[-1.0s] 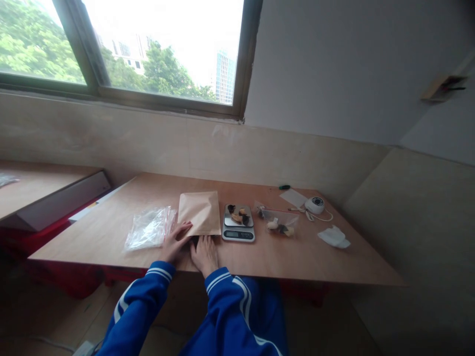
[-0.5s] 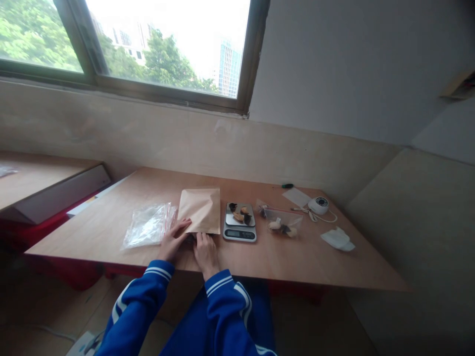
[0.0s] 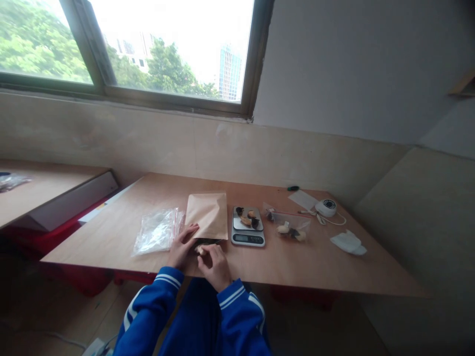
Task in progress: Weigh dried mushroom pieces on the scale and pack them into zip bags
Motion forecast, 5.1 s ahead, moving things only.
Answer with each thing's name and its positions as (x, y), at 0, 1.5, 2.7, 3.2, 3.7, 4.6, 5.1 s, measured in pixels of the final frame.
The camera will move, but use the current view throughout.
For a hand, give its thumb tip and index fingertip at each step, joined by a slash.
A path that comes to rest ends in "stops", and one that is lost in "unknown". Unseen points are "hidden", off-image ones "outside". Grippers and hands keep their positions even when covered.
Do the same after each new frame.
right hand: (201, 257)/(199, 250) (249, 228)/(247, 218) (260, 236)/(255, 232) (206, 245)/(203, 232) (208, 244)/(204, 236) (203, 243)/(204, 239) (204, 254)/(202, 245)

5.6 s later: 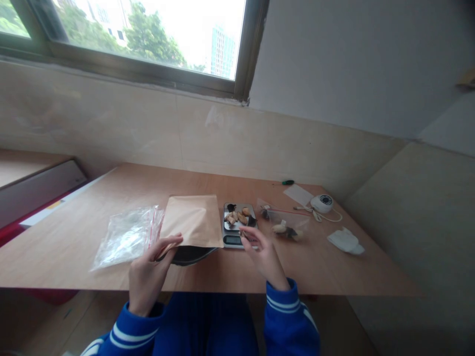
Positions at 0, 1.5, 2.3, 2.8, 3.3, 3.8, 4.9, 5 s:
clear zip bag with red seal: hidden hidden (111, 219) (215, 248) (219, 263) (218, 262) (216, 233) (219, 233)
single tan dried mushroom piece: hidden (254, 205) (275, 255) stops
left hand: (178, 245)/(180, 240) (155, 259)/(166, 245) (126, 238)/(122, 229) (214, 280)/(224, 269) (213, 294)/(225, 273) (192, 268)/(195, 262) (211, 238)/(209, 232) (213, 241)/(211, 235)
right hand: (241, 239)/(237, 229) (255, 204)/(253, 199) (261, 273)/(256, 266) (229, 274)/(221, 268) (229, 286)/(217, 289) (242, 271)/(228, 281) (241, 222)/(242, 211) (242, 222)/(242, 210)

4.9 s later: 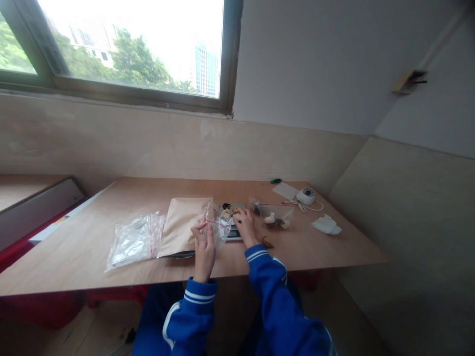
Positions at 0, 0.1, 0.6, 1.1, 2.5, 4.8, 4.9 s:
clear zip bag with red seal: (215, 224) (217, 224) (229, 221) (218, 209) (208, 219) (213, 222) (213, 223)
handful of dried mushroom pieces: (236, 213) (238, 212) (245, 201) (241, 195) (237, 210) (215, 221) (211, 229)
left hand: (211, 229)/(209, 225) (212, 231)/(211, 227) (226, 226)/(225, 224) (209, 213)/(206, 211) (199, 221)/(195, 223) (201, 221)/(199, 219) (201, 220)/(199, 219)
right hand: (236, 217)/(236, 208) (237, 217)/(236, 207) (245, 201)/(244, 195) (245, 191)/(240, 190) (249, 213)/(244, 210) (228, 201)/(222, 196) (230, 200)/(225, 196)

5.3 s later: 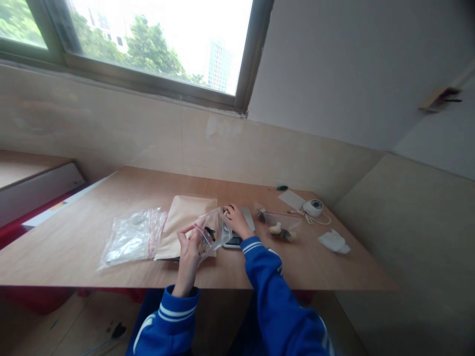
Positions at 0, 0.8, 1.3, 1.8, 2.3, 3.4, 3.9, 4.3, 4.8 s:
clear zip bag with red seal: (210, 233) (215, 242) (222, 242) (226, 268) (232, 269) (224, 269) (223, 268) (222, 261) (219, 270)
handful of dried mushroom pieces: (207, 237) (215, 243) (219, 251) (226, 272) (226, 273) (219, 273) (217, 270) (216, 260) (213, 268)
small clump of dried mushroom pieces: (226, 213) (251, 207) hidden hidden hidden hidden hidden hidden hidden
left hand: (197, 226)/(194, 228) (206, 231)/(204, 231) (212, 232)/(209, 231) (214, 246)/(214, 241) (215, 260)/(215, 249) (195, 250)/(198, 252) (194, 249)/(197, 244) (194, 249)/(198, 247) (193, 250)/(195, 253)
right hand: (222, 215)/(222, 208) (256, 204)/(249, 202) (239, 220)/(229, 228) (244, 250)/(237, 240) (265, 249)/(253, 248) (257, 250)/(243, 248) (259, 256)/(251, 252) (256, 256)/(252, 255) (254, 258)/(247, 256)

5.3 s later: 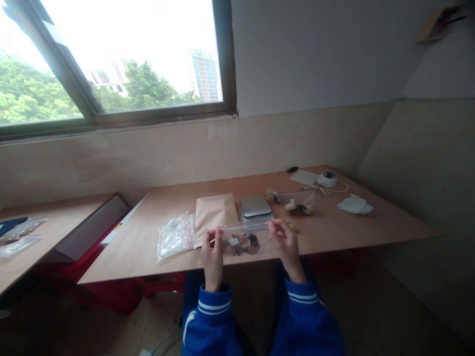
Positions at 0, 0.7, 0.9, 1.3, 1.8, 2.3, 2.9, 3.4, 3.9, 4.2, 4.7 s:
left hand: (219, 229)/(222, 234) (216, 230)/(218, 233) (215, 231)/(217, 233) (220, 233)/(219, 234) (219, 234)/(219, 234) (220, 234)/(222, 231) (226, 239)/(225, 235) (226, 239)/(226, 237) (226, 240)/(226, 239) (223, 238)/(223, 237) (219, 241)/(218, 243)

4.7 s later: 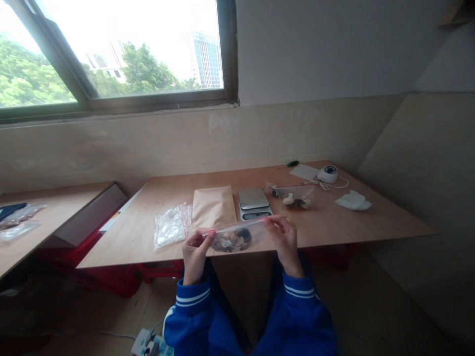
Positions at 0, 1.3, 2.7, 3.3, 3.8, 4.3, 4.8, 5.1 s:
left hand: (214, 232)/(212, 234) (218, 232)/(217, 234) (219, 230)/(218, 231) (220, 228)/(218, 229) stops
right hand: (263, 220)/(263, 222) (254, 223)/(253, 224) (256, 224)/(256, 228) (259, 221)/(256, 225) (259, 220)/(256, 224) (258, 222)/(258, 222) (260, 219)/(261, 220) (260, 221)/(256, 213)

